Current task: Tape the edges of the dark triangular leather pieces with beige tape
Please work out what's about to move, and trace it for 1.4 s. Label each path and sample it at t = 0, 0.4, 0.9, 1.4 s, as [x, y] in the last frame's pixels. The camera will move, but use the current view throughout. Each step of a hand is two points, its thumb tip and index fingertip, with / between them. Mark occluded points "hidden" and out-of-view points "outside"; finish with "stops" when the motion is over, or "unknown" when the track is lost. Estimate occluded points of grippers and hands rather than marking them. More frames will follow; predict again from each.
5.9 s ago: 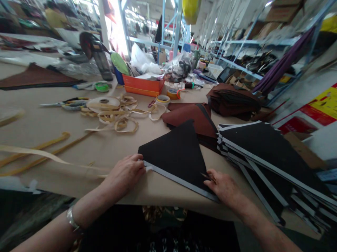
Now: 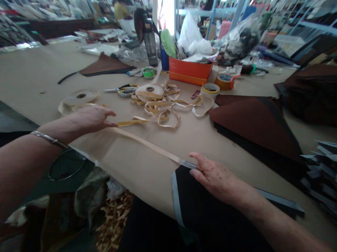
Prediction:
yellow-handled blade: hidden [195, 178] [185, 179] [213, 192]
beige tape strip: [145, 143] [119, 136] [116, 137] [92, 149]
right hand: [194, 171]/[189, 161] [190, 168]/[188, 165] [185, 171]/[183, 159] [210, 180]/[209, 170]

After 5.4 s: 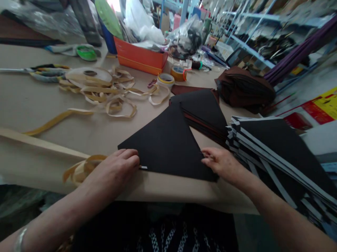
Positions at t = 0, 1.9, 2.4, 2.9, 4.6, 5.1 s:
dark triangular leather piece: [166, 143] [177, 150] stops
yellow-handled blade: [206, 155] [235, 172] [230, 173] [233, 171] [161, 195] [143, 175]
beige tape strip: [58, 151] [166, 177] [166, 177] [173, 177] [79, 187] [75, 191]
right hand: [203, 160]/[199, 153] [230, 177]/[232, 183] [229, 177]/[229, 182] [227, 176]/[224, 178] [166, 188]/[158, 193] [144, 184]/[142, 184]

